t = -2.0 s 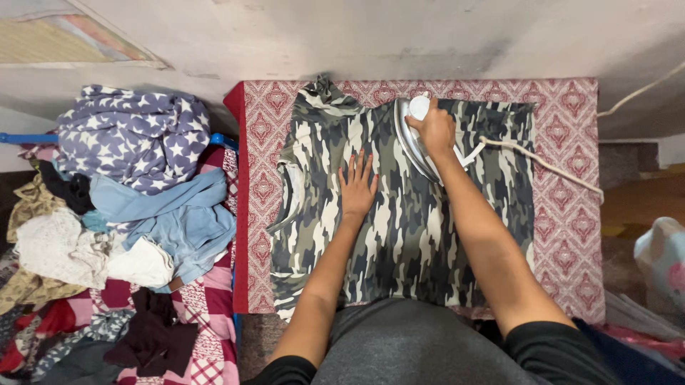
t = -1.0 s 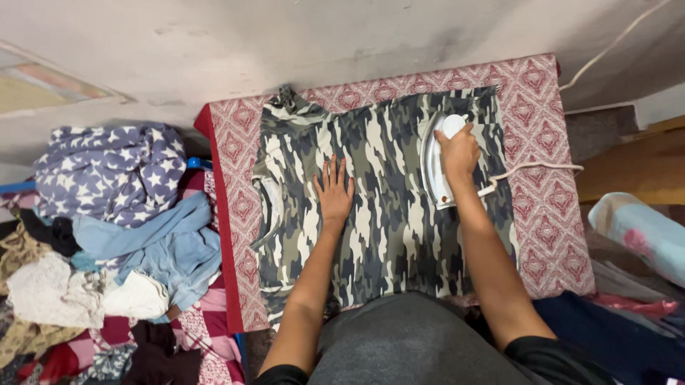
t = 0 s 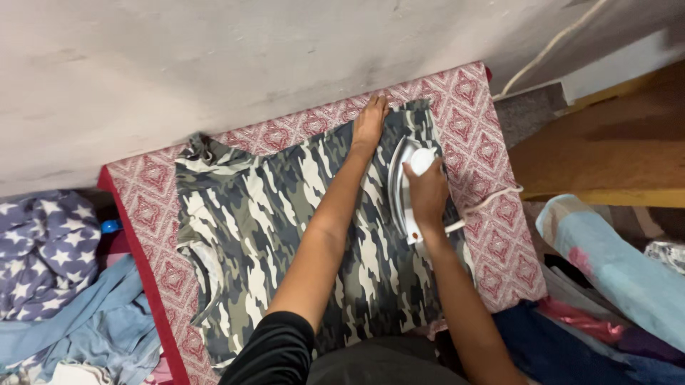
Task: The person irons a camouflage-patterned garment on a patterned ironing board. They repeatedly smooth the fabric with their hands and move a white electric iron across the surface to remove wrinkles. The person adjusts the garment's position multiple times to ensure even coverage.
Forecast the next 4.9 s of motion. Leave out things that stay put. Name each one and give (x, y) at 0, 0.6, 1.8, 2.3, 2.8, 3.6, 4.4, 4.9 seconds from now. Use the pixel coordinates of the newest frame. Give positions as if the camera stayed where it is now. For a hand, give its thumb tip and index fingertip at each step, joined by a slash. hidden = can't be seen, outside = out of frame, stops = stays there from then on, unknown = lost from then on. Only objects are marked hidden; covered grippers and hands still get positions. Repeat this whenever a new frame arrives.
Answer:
white electric iron: (415, 190) (428, 208) (414, 150) (407, 176) (420, 149) (413, 145) (392, 153) (389, 184)
left hand: (386, 112)/(385, 103) (391, 121)/(395, 107) (348, 161)/(352, 142) (336, 157)/(331, 136) (350, 129)/(346, 115) (349, 163)/(349, 143) (303, 231)/(290, 211) (304, 234)/(292, 213)
right hand: (404, 164)/(437, 160) (417, 182)/(449, 177) (401, 123)/(433, 114) (385, 166)/(410, 141) (410, 125)/(443, 116) (398, 117)/(429, 109) (368, 138)/(395, 118) (364, 178)/(384, 150)

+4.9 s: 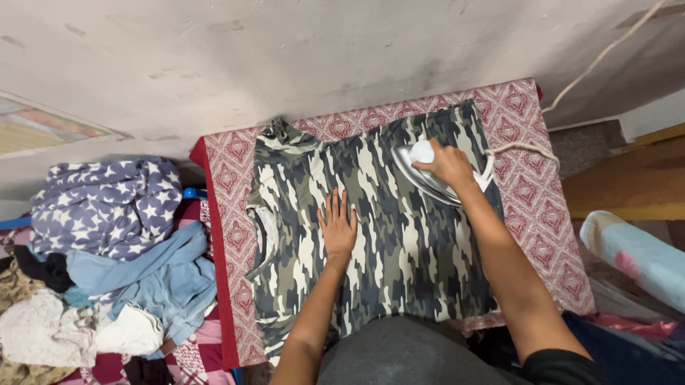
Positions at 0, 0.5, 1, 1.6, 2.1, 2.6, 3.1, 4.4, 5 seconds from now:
white electric iron: (437, 171) (469, 138) (495, 193) (516, 229) (371, 226) (327, 181) (313, 226) (333, 245) (320, 231)
left hand: (353, 211)/(344, 190) (353, 208)/(343, 188) (353, 212)/(344, 192) (338, 246)/(329, 226) (325, 274)/(308, 256) (325, 277)/(308, 259) (325, 277)/(299, 264) (324, 279)/(294, 270) (290, 291)/(271, 279)
right hand: (413, 163)/(433, 139) (462, 113)/(491, 108) (490, 164)/(523, 165) (501, 202)/(537, 194) (344, 223)/(361, 203) (301, 183)/(312, 156) (287, 230)/(299, 205) (305, 250)/(315, 221) (295, 237)/(302, 208)

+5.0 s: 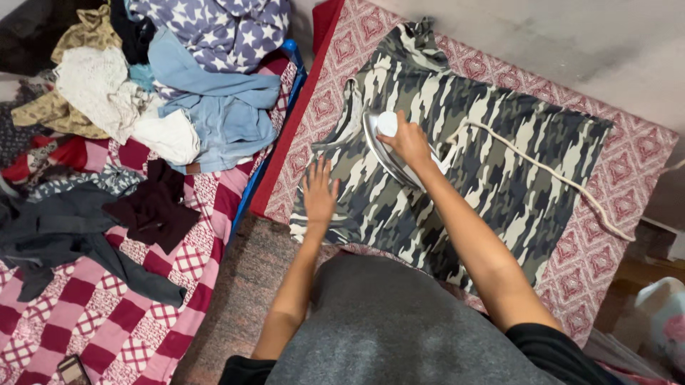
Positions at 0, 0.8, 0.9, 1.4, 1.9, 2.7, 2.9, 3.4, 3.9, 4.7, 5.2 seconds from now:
camouflage T-shirt: (449, 173) (449, 173) (449, 173) (469, 174) (472, 160) (465, 162) (467, 160) (466, 165) (457, 154) stops
white electric iron: (400, 149) (352, 179) (357, 187) (442, 244) (463, 247) (409, 196) (415, 206) (411, 195) (403, 179) (369, 153) (354, 143)
left hand: (339, 182)/(330, 161) (306, 206)/(293, 201) (302, 208)/(290, 203) (357, 135)/(351, 128) (369, 91)/(358, 79) (345, 194)/(340, 198) (348, 212)/(348, 217) (315, 180)/(307, 185) (363, 210)/(355, 195) (324, 177)/(311, 156) (309, 184)/(296, 164)
right hand: (377, 139)/(399, 118) (325, 183)/(337, 155) (335, 196)/(341, 166) (421, 232)/(441, 214) (446, 233)/(469, 223) (390, 187)/(411, 170) (396, 196)/(417, 181) (393, 186)/(414, 169) (384, 171)/(407, 153) (347, 150)/(364, 123) (331, 133)/(350, 113)

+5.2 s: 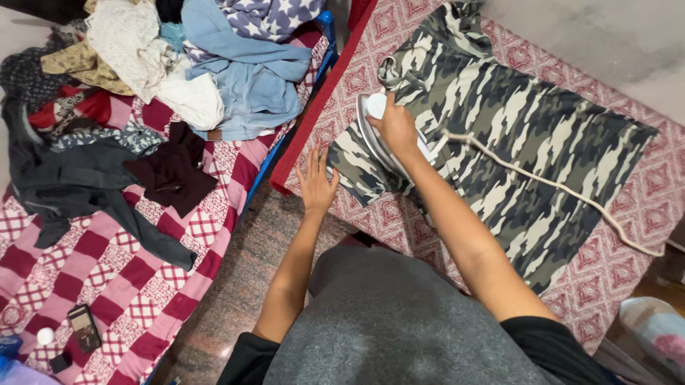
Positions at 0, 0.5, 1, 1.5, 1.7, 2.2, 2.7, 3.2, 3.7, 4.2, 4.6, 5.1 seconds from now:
white electric iron: (389, 133) (394, 163) (407, 151) (409, 158) (410, 166) (390, 142) (375, 148) (365, 152) (360, 149) (362, 154) (363, 176) (354, 174)
left hand: (335, 170)/(324, 148) (334, 157)/(323, 149) (341, 147)/(333, 145) (337, 148)/(332, 144) (330, 148)/(327, 145) (322, 158)/(312, 149) (318, 160)/(308, 154) (314, 162)/(307, 154) (312, 163)/(306, 155) (313, 162)/(306, 153) (304, 158)/(301, 150) (300, 159)/(293, 149)
right hand: (366, 119)/(388, 101) (367, 164)/(383, 137) (386, 135)/(411, 121) (384, 159)/(397, 130) (385, 170)/(399, 143) (364, 144)/(380, 119) (352, 156)/(363, 125) (343, 164)/(352, 135) (335, 153)/(349, 127) (354, 160)/(359, 142) (349, 173)/(361, 162) (342, 173)/(350, 158)

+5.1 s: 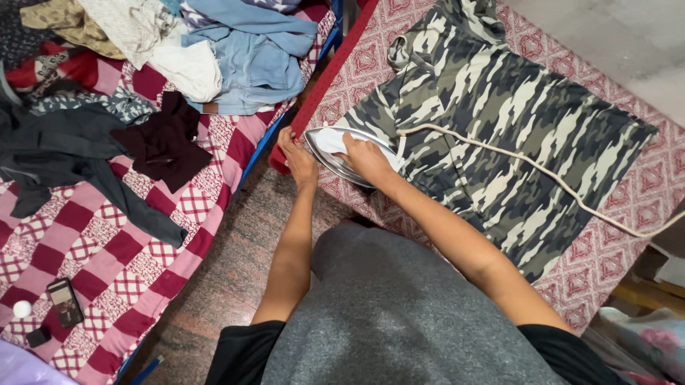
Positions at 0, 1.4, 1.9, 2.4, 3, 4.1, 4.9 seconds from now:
camouflage T-shirt: (503, 141) (503, 141) (493, 151) (493, 155) (496, 162) (481, 159) (503, 159)
white electric iron: (352, 156) (428, 192) (656, 269) outside outside (681, 228) (676, 237)
left hand: (298, 140)/(290, 129) (317, 137)/(304, 121) (341, 137)/(330, 131) (285, 179)/(290, 178) (286, 167)/(289, 169) (302, 140)/(307, 143) (317, 85)/(333, 88)
right hand: (340, 155)/(349, 140) (410, 175)/(417, 165) (679, 280)/outside outside outside (636, 226)/(641, 224) (507, 276)/(512, 261)

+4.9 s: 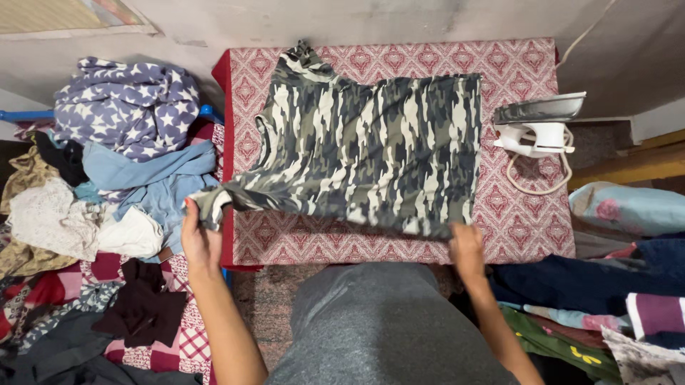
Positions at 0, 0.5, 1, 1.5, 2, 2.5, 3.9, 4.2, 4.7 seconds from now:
camouflage T-shirt: (366, 158) (362, 202) (368, 216) (368, 180) (367, 176) (367, 173) (366, 171) stops
left hand: (184, 201)/(202, 194) (28, 279)/(46, 244) (56, 147)/(76, 145) (244, 72)/(249, 74) (252, 62)/(257, 63) (269, 70)/(252, 68) (248, 248)/(247, 251) (249, 250)/(251, 252) (256, 260)/(249, 258)
right hand: (458, 236)/(453, 222) (613, 221)/(615, 215) (593, 129)/(597, 122) (476, 100)/(475, 92) (470, 84)/(473, 77) (435, 88)/(444, 65) (500, 261)/(509, 259) (494, 267)/(496, 261) (506, 267)/(507, 267)

